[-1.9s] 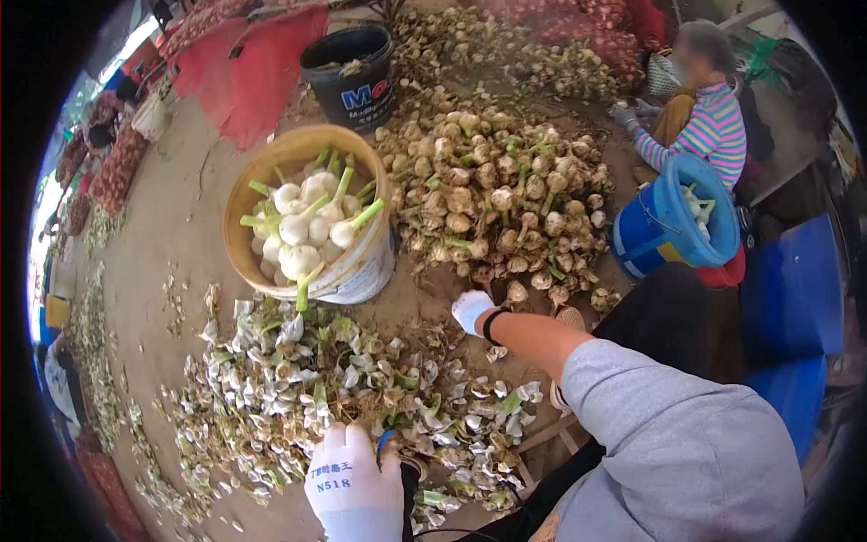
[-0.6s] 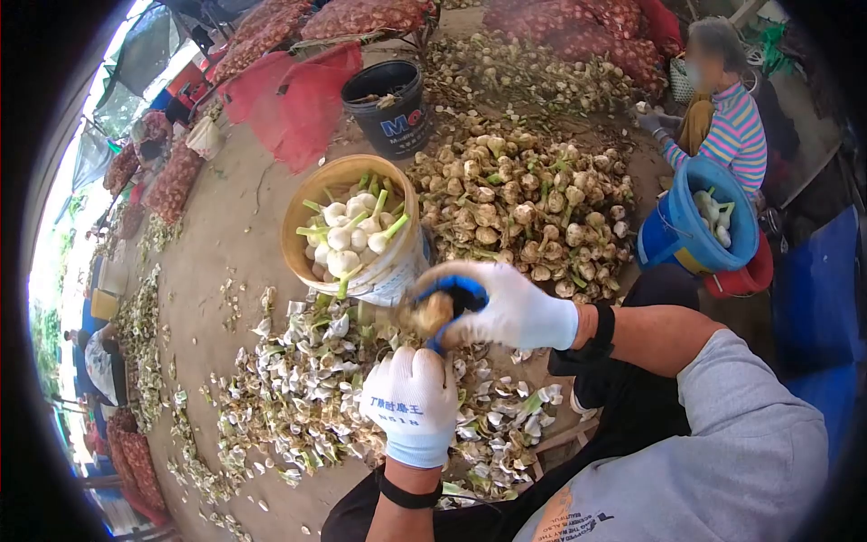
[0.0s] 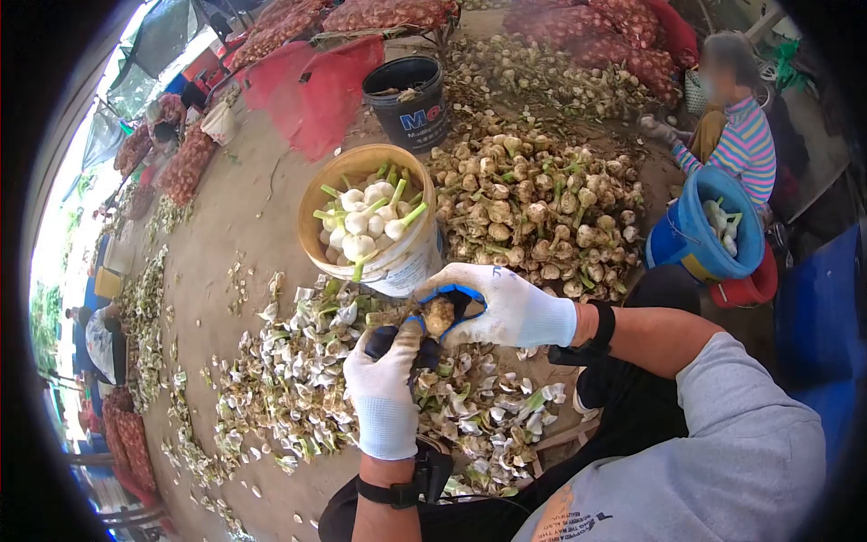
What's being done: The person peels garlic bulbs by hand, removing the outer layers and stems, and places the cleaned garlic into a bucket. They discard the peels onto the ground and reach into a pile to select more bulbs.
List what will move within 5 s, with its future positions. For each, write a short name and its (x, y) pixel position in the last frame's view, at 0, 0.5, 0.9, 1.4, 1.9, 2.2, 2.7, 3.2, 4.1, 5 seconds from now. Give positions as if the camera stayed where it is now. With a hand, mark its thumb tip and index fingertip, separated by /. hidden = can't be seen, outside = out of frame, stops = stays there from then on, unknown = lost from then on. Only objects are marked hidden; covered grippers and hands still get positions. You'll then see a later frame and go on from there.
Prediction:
garlic bulb with green stem: (438, 316) (430, 299) (441, 299) (445, 286) (439, 316) (445, 323) (418, 310) (443, 285) (382, 238) (382, 238)
left hand: (412, 320)/(412, 322) (409, 328)/(399, 309) (409, 328)/(403, 310) (385, 328)/(375, 315) (422, 346)/(409, 324) (422, 355)/(414, 337) (415, 350)/(402, 337) (328, 338)/(333, 333) (374, 368)/(359, 371) (462, 357)/(451, 359)
right hand: (447, 341)/(420, 291) (436, 321)/(415, 283) (454, 271)/(429, 298) (450, 275)/(431, 267) (445, 338)/(426, 292) (444, 346)/(428, 315) (429, 305)/(425, 291) (458, 270)/(439, 261) (546, 313)/(541, 304) (474, 358)/(442, 304)

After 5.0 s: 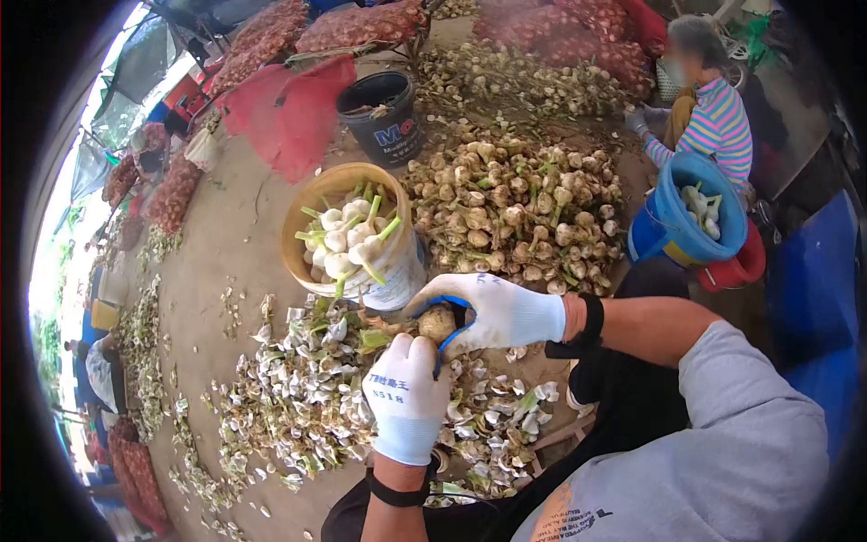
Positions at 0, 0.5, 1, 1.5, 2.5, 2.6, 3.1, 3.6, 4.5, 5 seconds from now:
garlic bulb with green stem: (436, 324) (421, 279) (409, 306) (408, 304) (438, 254) (431, 282) (404, 326) (413, 357) (402, 331) (395, 351)
left hand: (437, 362)/(425, 363) (417, 335)/(392, 367) (398, 339)/(391, 326) (391, 338)/(378, 317) (297, 369)/(276, 359) (310, 383)/(289, 369) (404, 360)/(390, 337) (367, 355)/(361, 352) (326, 361)/(322, 354) (379, 368)/(375, 379)
right hand: (447, 362)/(413, 312) (424, 304)/(411, 252) (412, 313)/(399, 283) (408, 312)/(397, 286) (444, 225)/(427, 228) (429, 262)/(422, 256) (413, 345)/(394, 306) (414, 349)/(406, 334) (416, 311)/(406, 298) (406, 333)/(395, 322)

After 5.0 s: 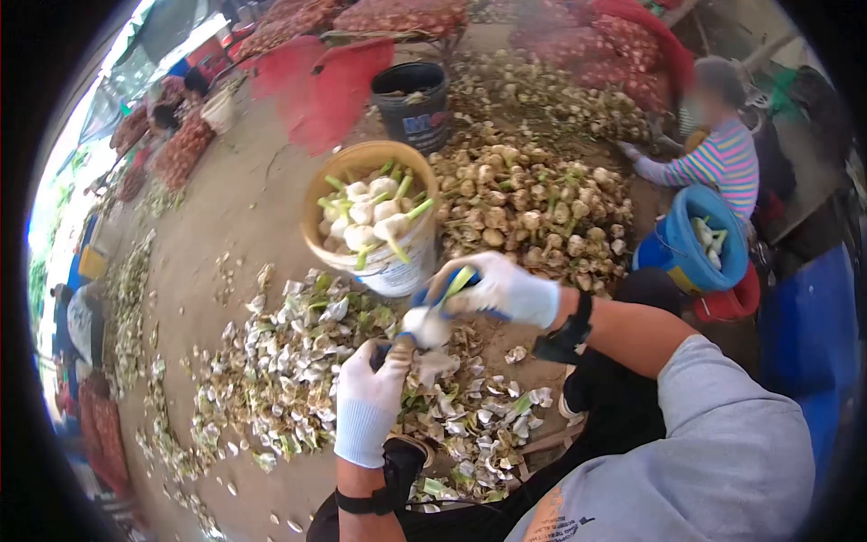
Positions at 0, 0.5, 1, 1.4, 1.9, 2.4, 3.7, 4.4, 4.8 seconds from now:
garlic bulb with green stem: (427, 325) (437, 200) (416, 191) stops
garlic bulb with green stem: hidden hidden hidden (492, 268) (482, 319) (454, 293) (448, 283) (457, 280) (454, 303)
left hand: (409, 341)/(396, 355) (418, 367)/(403, 370) (410, 374)/(391, 384) (429, 376)/(420, 361) (482, 353)/(473, 341) (464, 334)/(453, 336) (433, 308)/(417, 292) (360, 305)/(354, 298) (427, 339)/(411, 314)
right hand: (444, 308)/(431, 296) (451, 179)/(445, 178) (509, 272)/(511, 259) (496, 282)/(503, 275) (487, 321)/(474, 308) (468, 317)/(444, 269) (461, 294)/(439, 268) (466, 272)/(447, 259) (462, 324)/(444, 277)

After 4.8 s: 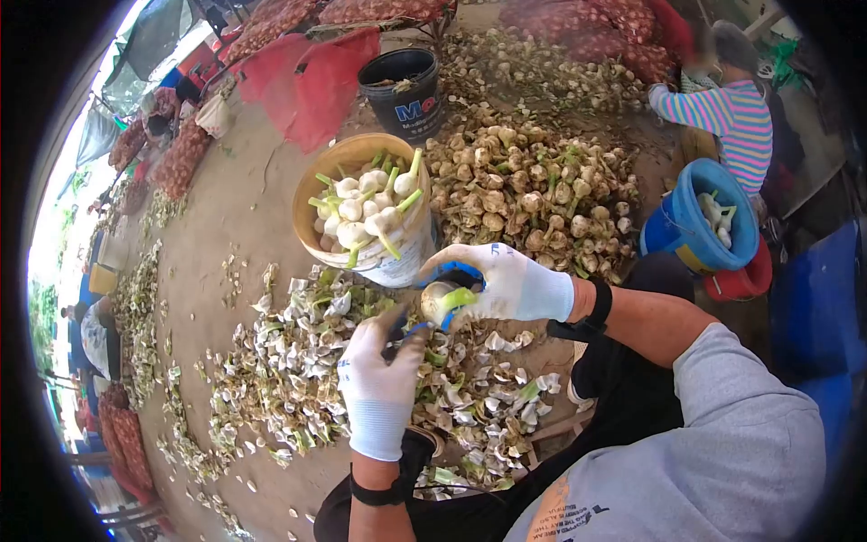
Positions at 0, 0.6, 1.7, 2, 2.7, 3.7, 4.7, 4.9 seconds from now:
garlic bulb with green stem: (440, 301) (439, 321) (352, 209) stops
garlic bulb with green stem: hidden hidden hidden hidden (470, 298) (443, 288) (430, 293) (432, 286)
left hand: (412, 340)/(396, 315) (399, 330)/(395, 325) (297, 363)/(291, 371) (352, 360)/(338, 352) (408, 382)/(396, 371) (447, 332)/(437, 332) (404, 296)/(404, 290) (412, 299)/(407, 290)
right hand: (444, 325)/(424, 276) (447, 331)/(427, 301) (438, 212)/(445, 198) (493, 255)/(491, 245) (471, 307)/(471, 287) (455, 319)/(425, 266) (440, 326)/(417, 270) (439, 312)/(420, 261)

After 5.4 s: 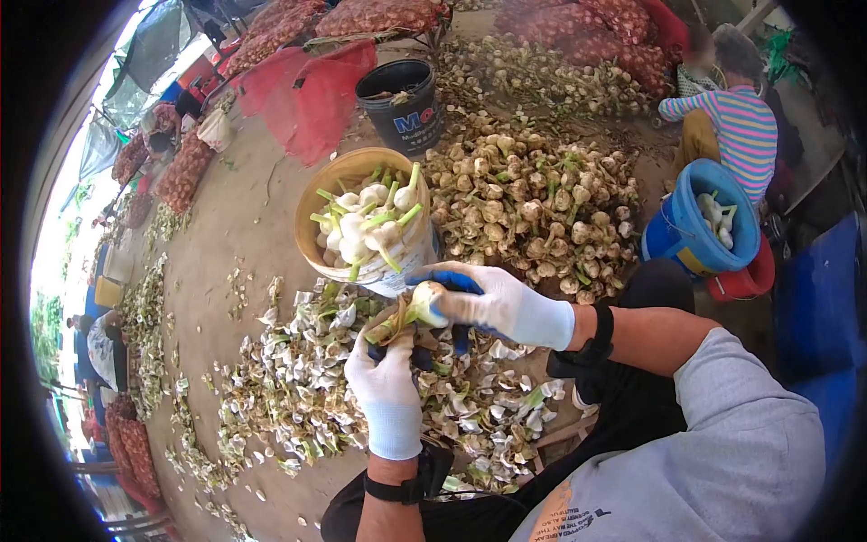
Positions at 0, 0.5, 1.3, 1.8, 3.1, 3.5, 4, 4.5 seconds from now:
garlic bulb with green stem: (429, 302) (441, 300) (431, 310) (459, 274) (453, 332) (444, 321) (431, 342) (428, 330)
left hand: (409, 328)/(402, 311) (417, 333)/(416, 314) (417, 330)/(412, 325) (343, 349)/(338, 335) (359, 349)/(354, 346) (430, 354)/(417, 348) (429, 362)/(422, 339) (435, 359)/(418, 349)
right hand: (436, 299)/(416, 285) (443, 280)/(427, 303) (432, 322)/(422, 294) (463, 255)/(446, 254) (456, 334)/(441, 307) (450, 314)/(434, 297) (440, 352)/(428, 335) (438, 335)/(428, 315)

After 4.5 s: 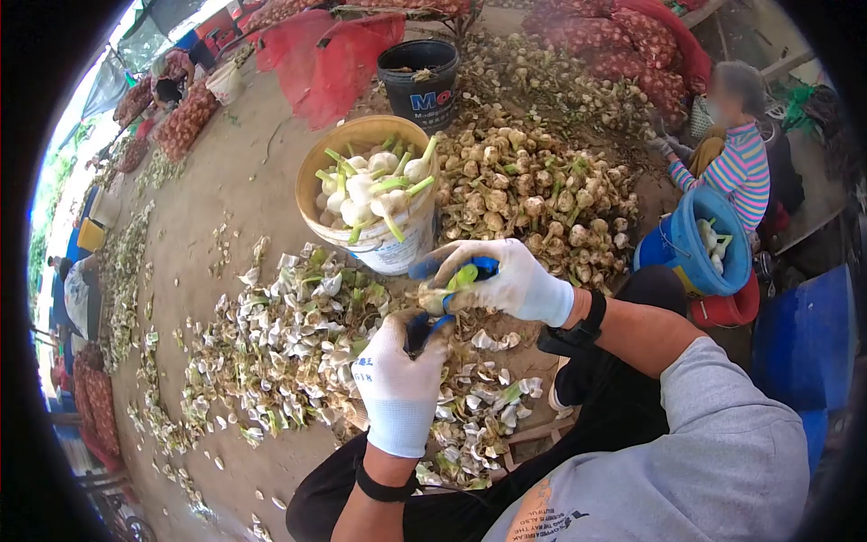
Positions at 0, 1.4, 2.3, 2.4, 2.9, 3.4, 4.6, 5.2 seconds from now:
garlic bulb with green stem: (436, 298) (449, 260) (422, 304) (418, 304) (367, 314) (324, 182) (317, 172) (317, 172)
left hand: (440, 330)/(422, 317) (408, 357)/(384, 333) (431, 316)/(423, 301) (429, 316)/(427, 302) (397, 340)/(360, 322) (313, 197)/(336, 201) (257, 290)/(267, 286) (264, 267)/(285, 264)
right hand: (448, 304)/(439, 282) (469, 227)/(437, 227) (419, 281)/(413, 290) (424, 278)/(414, 288) (454, 235)/(451, 245) (497, 359)/(489, 347) (356, 177)/(355, 170) (497, 207)/(501, 209)

